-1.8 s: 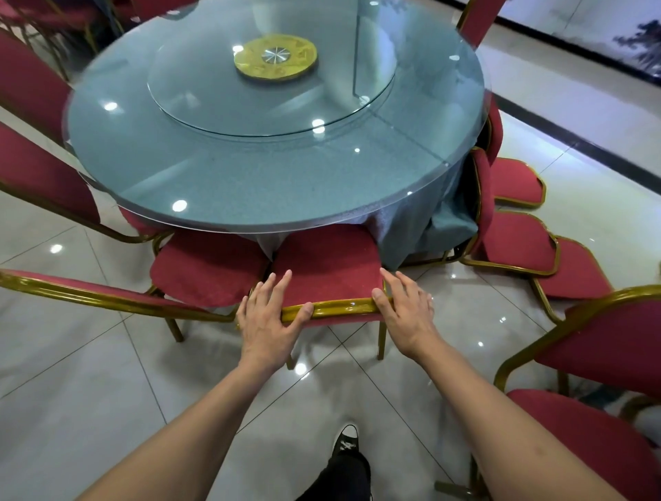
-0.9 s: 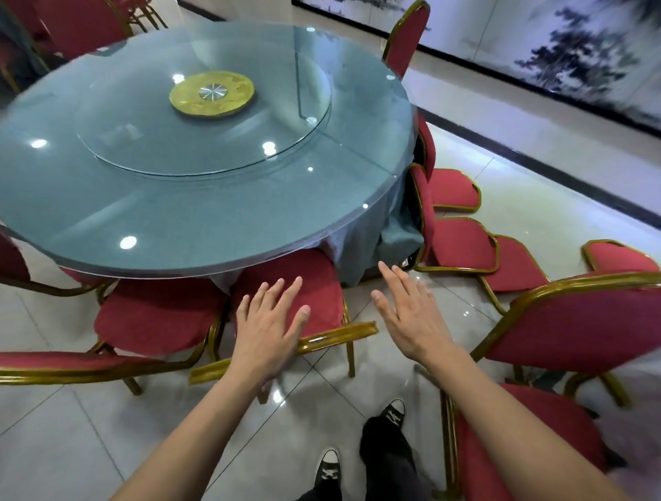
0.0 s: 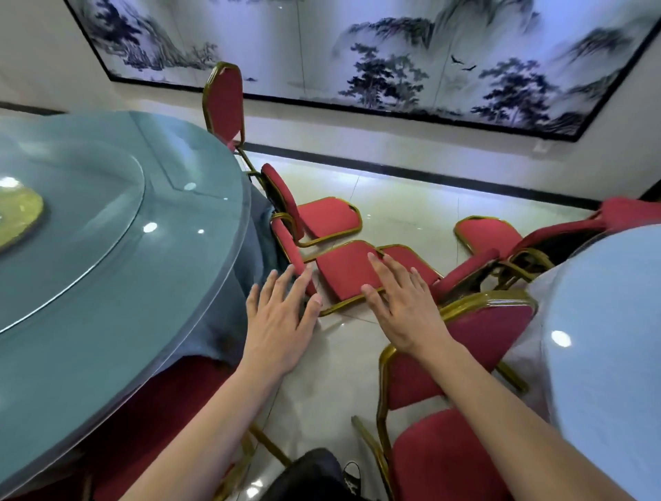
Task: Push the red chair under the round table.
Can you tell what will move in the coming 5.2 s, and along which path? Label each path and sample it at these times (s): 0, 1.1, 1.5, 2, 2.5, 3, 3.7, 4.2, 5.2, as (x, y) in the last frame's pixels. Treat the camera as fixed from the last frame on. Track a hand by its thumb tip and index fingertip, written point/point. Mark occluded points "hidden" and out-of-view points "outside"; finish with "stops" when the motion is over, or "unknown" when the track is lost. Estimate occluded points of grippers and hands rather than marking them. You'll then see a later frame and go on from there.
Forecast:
left hand: (315, 292)/(312, 261) (329, 159)/(332, 150) (329, 148)/(332, 139) (353, 119)/(348, 113) (350, 128)/(337, 126) (322, 121)/(307, 119) (278, 109)/(259, 110) (293, 144)/(275, 151) (343, 240)/(333, 249)
right hand: (368, 284)/(373, 252) (370, 168)/(380, 159) (375, 149)/(385, 141) (396, 122)/(397, 117) (376, 116)/(368, 112) (337, 107)/(328, 102) (291, 99)/(278, 96) (290, 125)/(274, 127) (329, 224)/(317, 224)

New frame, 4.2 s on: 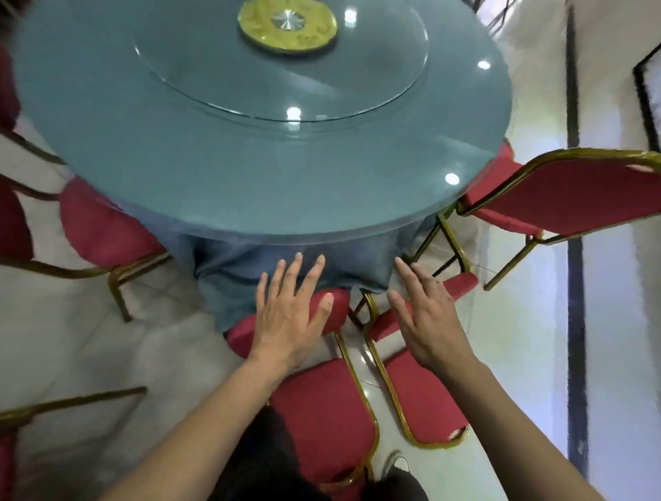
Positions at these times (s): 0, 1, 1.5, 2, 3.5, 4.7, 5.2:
red chair with gold frame: (315, 398) (315, 398) (315, 398) (318, 393) (306, 440) (259, 363) (229, 333)
left hand: (326, 300)/(317, 264) (313, 404)/(300, 384) (304, 419)/(289, 409) (294, 430)/(268, 428) outside (194, 470)/(182, 418) (89, 408)/(99, 363)
right hand: (394, 295)/(399, 262) (353, 382)/(356, 361) (344, 402)/(351, 379) (348, 405)/(358, 381) (358, 445)/(373, 417) (346, 406)/(344, 369) (246, 421)/(260, 372)

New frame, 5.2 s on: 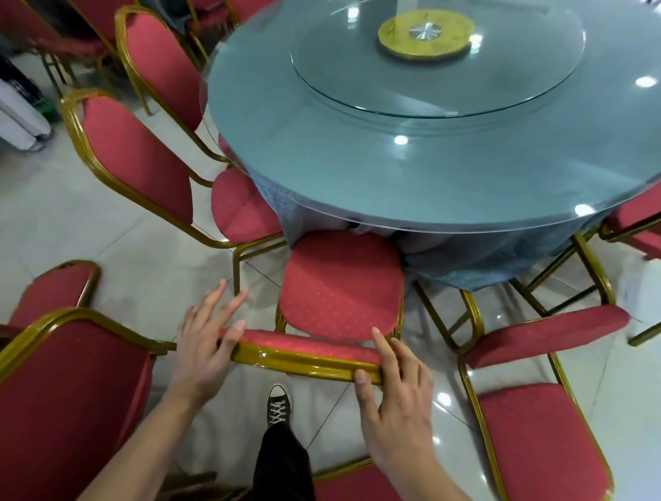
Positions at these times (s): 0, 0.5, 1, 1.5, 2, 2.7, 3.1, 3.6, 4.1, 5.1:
red chair with gold frame: (339, 297) (335, 285) (336, 283) (335, 278) (336, 280) (354, 291) stops
left hand: (236, 316)/(244, 286) (223, 285)/(236, 260) (212, 272)/(226, 246) (200, 263)/(213, 236) (238, 274)/(248, 243) (442, 298)/(446, 253) outside outside outside outside
right hand: (359, 368)/(373, 330) (334, 355)/(351, 322) (322, 340)/(337, 319) (304, 334)/(319, 315) (307, 338)/(326, 300) (496, 364)/(509, 314) outside outside outside outside

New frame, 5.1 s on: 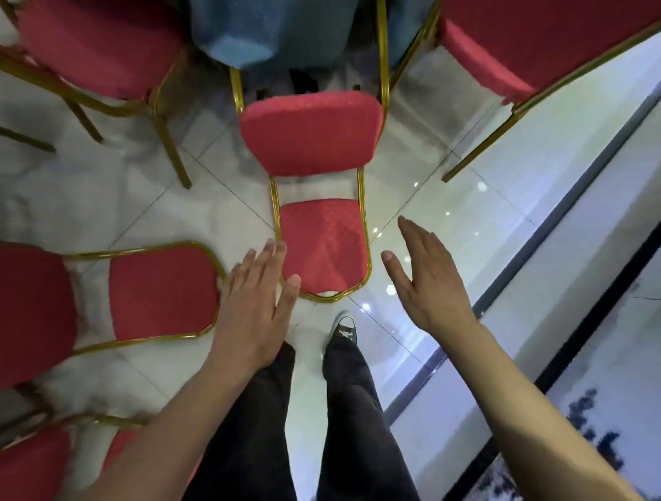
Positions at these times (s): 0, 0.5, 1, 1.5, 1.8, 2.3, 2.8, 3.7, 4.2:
red chair with gold frame: (318, 201) (318, 201) (318, 201) (323, 222) (322, 221) (320, 227) (321, 228) (328, 205) (324, 162)
left hand: (293, 278)/(283, 240) (323, 280)/(315, 256) (321, 265)/(313, 249) (300, 259)/(289, 246) (302, 263)/(289, 245) (298, 272)/(281, 252) (288, 291)/(270, 270) (295, 341)/(287, 319) (287, 303)/(281, 252)
right hand: (389, 252)/(403, 220) (359, 266)/(368, 246) (348, 256)/(358, 239) (348, 255)/(362, 241) (346, 256)/(362, 241) (347, 266)/(364, 248) (358, 282)/(380, 260) (410, 285)/(431, 270) (467, 238)/(447, 222)

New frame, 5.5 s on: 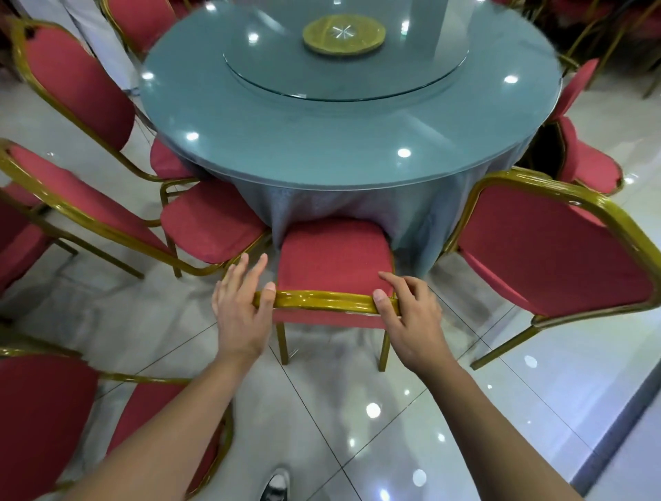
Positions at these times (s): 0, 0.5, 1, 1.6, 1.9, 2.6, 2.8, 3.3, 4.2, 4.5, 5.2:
red chair with gold frame: (334, 271) (325, 252) (324, 258) stops
red chair with gold frame: (542, 258) (542, 258) (542, 258) (542, 258) (542, 258) (542, 258) (542, 258) (542, 258) (537, 244) (536, 252) (542, 277)
left hand: (265, 279)/(262, 253) (243, 239)/(244, 222) (236, 247)/(240, 228) (275, 221)/(287, 202) (358, 204)/(371, 190) (648, 222)/(629, 206) (654, 207)/(633, 195) (595, 174)/(591, 164) (554, 174)/(536, 173) (567, 203)/(541, 198) (597, 267)/(576, 248)
right hand: (378, 288)/(377, 271) (348, 251)/(354, 241) (340, 261)/(352, 246) (393, 246)/(414, 227) (497, 251)/(517, 232) outside outside outside outside/(629, 243) outside/(653, 261) outside

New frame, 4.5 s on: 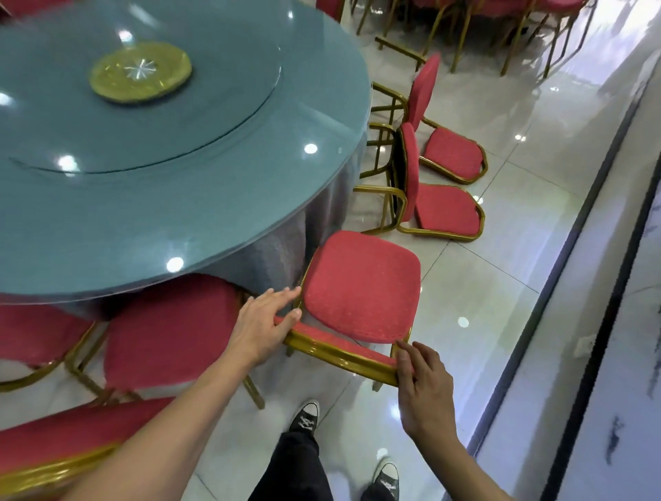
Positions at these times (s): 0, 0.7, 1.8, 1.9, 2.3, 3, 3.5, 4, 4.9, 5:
red chair with gold frame: (359, 297) (367, 324) (353, 322) (353, 319) (359, 308) (357, 302) (339, 284) (336, 278) stops
left hand: (297, 308)/(298, 286) (320, 384)/(320, 349) (359, 408)/(342, 371) (366, 401)/(346, 367) (390, 374)/(364, 349) (374, 358)/(346, 341) (339, 319)/(314, 306) (332, 311)/(308, 299) (339, 305)/(312, 292) (350, 301)/(322, 288)
right hand: (407, 350)/(396, 343) (463, 387)/(454, 368) (479, 338)/(457, 327) (477, 324)/(456, 315) (478, 293)/(459, 288) (471, 283)/(449, 266) (434, 249)/(415, 238) (429, 241)/(411, 230) stops

